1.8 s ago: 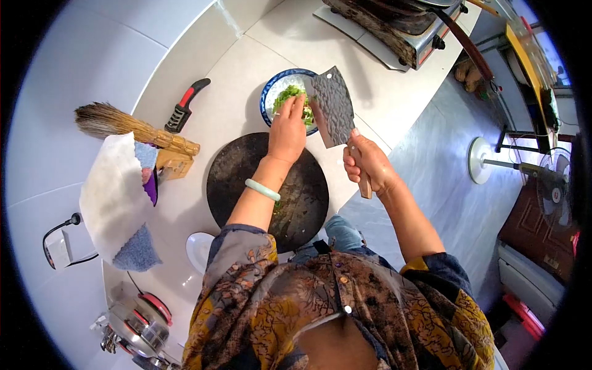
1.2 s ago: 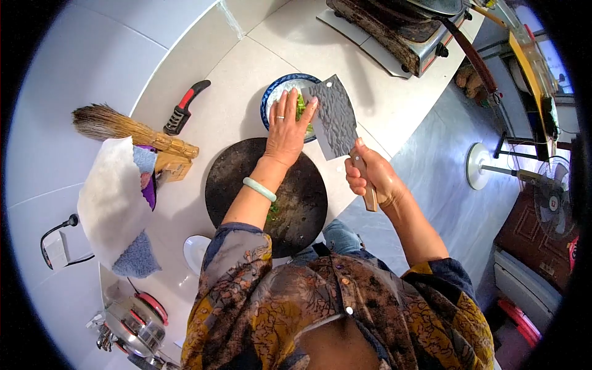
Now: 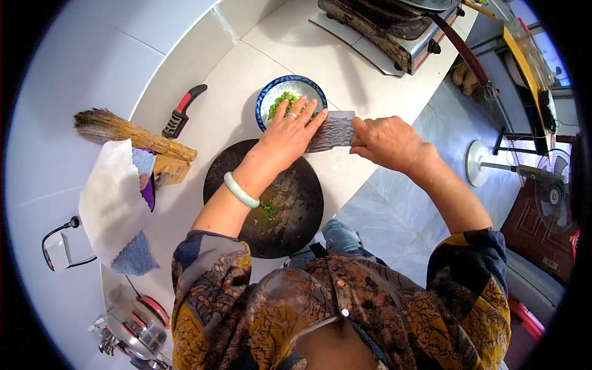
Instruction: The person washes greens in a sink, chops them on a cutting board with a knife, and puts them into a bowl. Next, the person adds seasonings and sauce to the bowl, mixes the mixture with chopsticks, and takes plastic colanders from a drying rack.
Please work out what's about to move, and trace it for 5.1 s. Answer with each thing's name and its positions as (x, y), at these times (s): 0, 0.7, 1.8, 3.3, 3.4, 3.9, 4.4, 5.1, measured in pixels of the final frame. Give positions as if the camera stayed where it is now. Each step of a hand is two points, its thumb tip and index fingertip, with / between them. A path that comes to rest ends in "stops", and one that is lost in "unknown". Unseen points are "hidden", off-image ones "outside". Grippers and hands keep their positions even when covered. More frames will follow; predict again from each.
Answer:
cleaver with wooden handle: (328, 130) (344, 132) (375, 171) (360, 201) (358, 202) (353, 208) (352, 214) (318, 210)
left hand: (303, 128)/(323, 109) (280, 118)/(291, 100) (303, 124)/(299, 116) (296, 131)/(294, 128) (294, 135)/(295, 127) (271, 122)/(283, 115) (293, 120)/(295, 100) (258, 224)/(252, 211)
right hand: (358, 149)/(367, 133) (382, 156)/(393, 141) (395, 214)/(406, 205) (380, 239)/(380, 239) (379, 239)/(379, 239) (373, 245)/(373, 245) (368, 249)/(368, 250) (345, 229)/(342, 239)

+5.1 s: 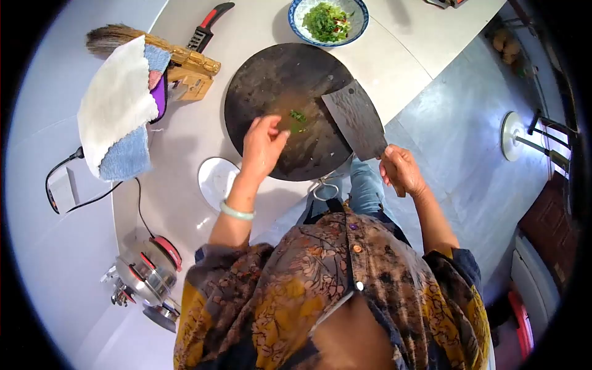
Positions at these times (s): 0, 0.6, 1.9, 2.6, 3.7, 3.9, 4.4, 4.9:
cleaver with wooden handle: (358, 122) (329, 128) (321, 144) (305, 156) (388, 12) (394, 10) (405, 13) (413, 19)
small clump of chopped greens: (297, 117) (296, 121) (292, 135) (283, 134) (322, 2) hidden hidden hidden
left hand: (286, 132)/(280, 118) (299, 139)/(285, 118) (290, 148)/(286, 128) (281, 140)/(279, 130) (323, 5)/outside (323, 2)/outside outside (338, 1)/outside
right hand: (389, 147)/(384, 161) (360, 147)/(362, 161) (349, 164)/(353, 177) (326, 179)/(330, 190) (410, 52)/(409, 69) (417, 51)/(422, 71) (428, 53)/(432, 71) (436, 60)/(438, 78)

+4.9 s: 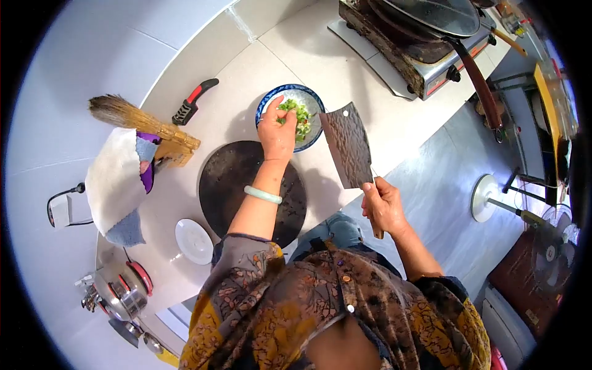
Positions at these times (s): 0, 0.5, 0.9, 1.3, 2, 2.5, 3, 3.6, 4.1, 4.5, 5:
cleaver with wooden handle: (349, 150) (353, 159) (345, 155) (344, 157) (341, 158) (307, 175) (259, 180) (257, 185) stops
blue-rimmed white bowl: (290, 117) (290, 117) (290, 117) (290, 117) (290, 117) (290, 117) (290, 117) (291, 119) (352, 121) (450, 160) (510, 147)
left hand: (294, 115)/(286, 100) (284, 123)/(281, 102) (257, 117)/(271, 108) (293, 126)/(287, 108) (295, 137)/(296, 123) (250, 185)/(252, 177) (199, 191)/(216, 174) (216, 191)/(226, 178) (260, 192)/(273, 178) (426, 184)/(429, 178) (488, 136)/(485, 134)
right hand: (366, 185)/(366, 198) (366, 193)/(365, 205) (359, 185)/(356, 198) (358, 189)/(356, 200) (357, 190)/(356, 204) (321, 208)/(317, 194) (278, 216)/(269, 205) (310, 134)/(310, 137) (376, 148)/(368, 149) (468, 179)/(461, 178) (517, 169)/(512, 167)

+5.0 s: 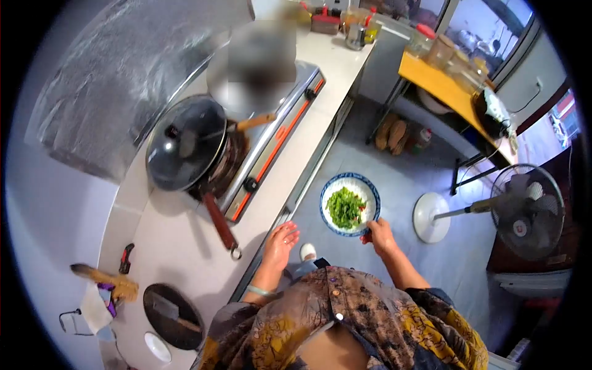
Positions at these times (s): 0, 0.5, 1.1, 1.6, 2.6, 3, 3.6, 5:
blue-rimmed white bowl: (350, 204) (360, 127) (349, 66) (321, 53) (314, 53) stops
pale green hinged jar lid: hidden hidden (288, 31) (288, 31) (288, 31) (288, 32) (277, 27) (275, 30)
left hand: (288, 227)/(292, 223) (344, 143)/(343, 142) (342, 77)/(343, 78) (320, 62)/(320, 63) (311, 62)/(309, 64) (302, 47)/(298, 47) (311, 54)/(307, 54) (317, 58)/(316, 59)
right hand: (370, 221)/(365, 222) (381, 138)/(378, 144) (366, 67)/(364, 72) (348, 44)/(346, 49) (305, 30)/(303, 32) (299, 29)/(297, 31) (281, 20)/(278, 21) (297, 29)/(297, 30)

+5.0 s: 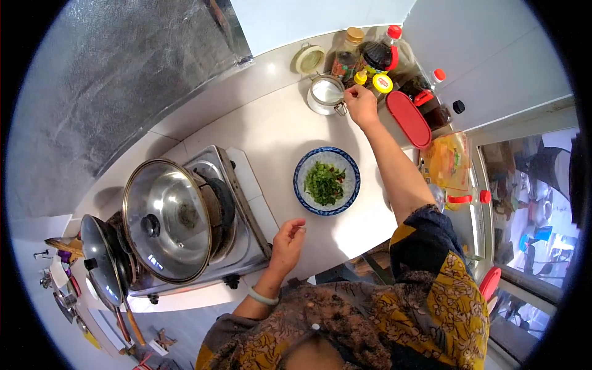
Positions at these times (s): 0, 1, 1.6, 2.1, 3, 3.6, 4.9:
white plastic spoon: (337, 92) (342, 93) (346, 177) (347, 176) (332, 95) (341, 93) (337, 178)
left hand: (302, 230)/(303, 223) (305, 231)/(307, 224) (305, 235)/(307, 230) (303, 237)/(305, 232) (302, 242)/(304, 236) (305, 243)/(308, 238) (303, 248)/(306, 243)
right hand: (348, 93)/(348, 94) (367, 100)/(367, 102) (371, 191)/(372, 188) (370, 192)/(370, 189) (341, 95)/(342, 94) (365, 99)/(365, 101) (362, 195)/(362, 191)

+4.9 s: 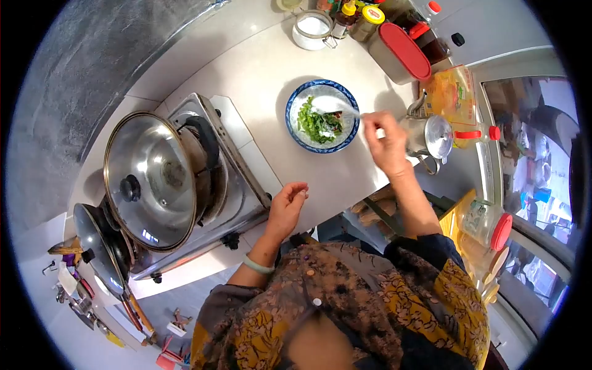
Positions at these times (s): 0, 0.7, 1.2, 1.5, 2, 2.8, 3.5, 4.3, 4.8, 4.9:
white plastic spoon: (335, 105) (347, 113) (353, 110) (344, 104) (340, 98) (342, 58) (316, 23) (331, 23) (340, 92) (341, 86)
left hand: (304, 192)/(306, 186) (309, 192)/(312, 187) (317, 184)/(319, 178) (312, 186)/(315, 180) (313, 191)/(316, 185) (313, 193)/(315, 187) (304, 196)/(307, 191) (311, 194)/(313, 189) stops
right hand: (365, 123)/(365, 118) (376, 128)/(378, 125) (377, 123)/(377, 122) (370, 118)/(369, 117) (364, 108)/(363, 106) (377, 57)/(374, 62) (323, 23)/(325, 24) (363, 26)/(360, 30) (368, 105)/(368, 102) (370, 101)/(370, 99)

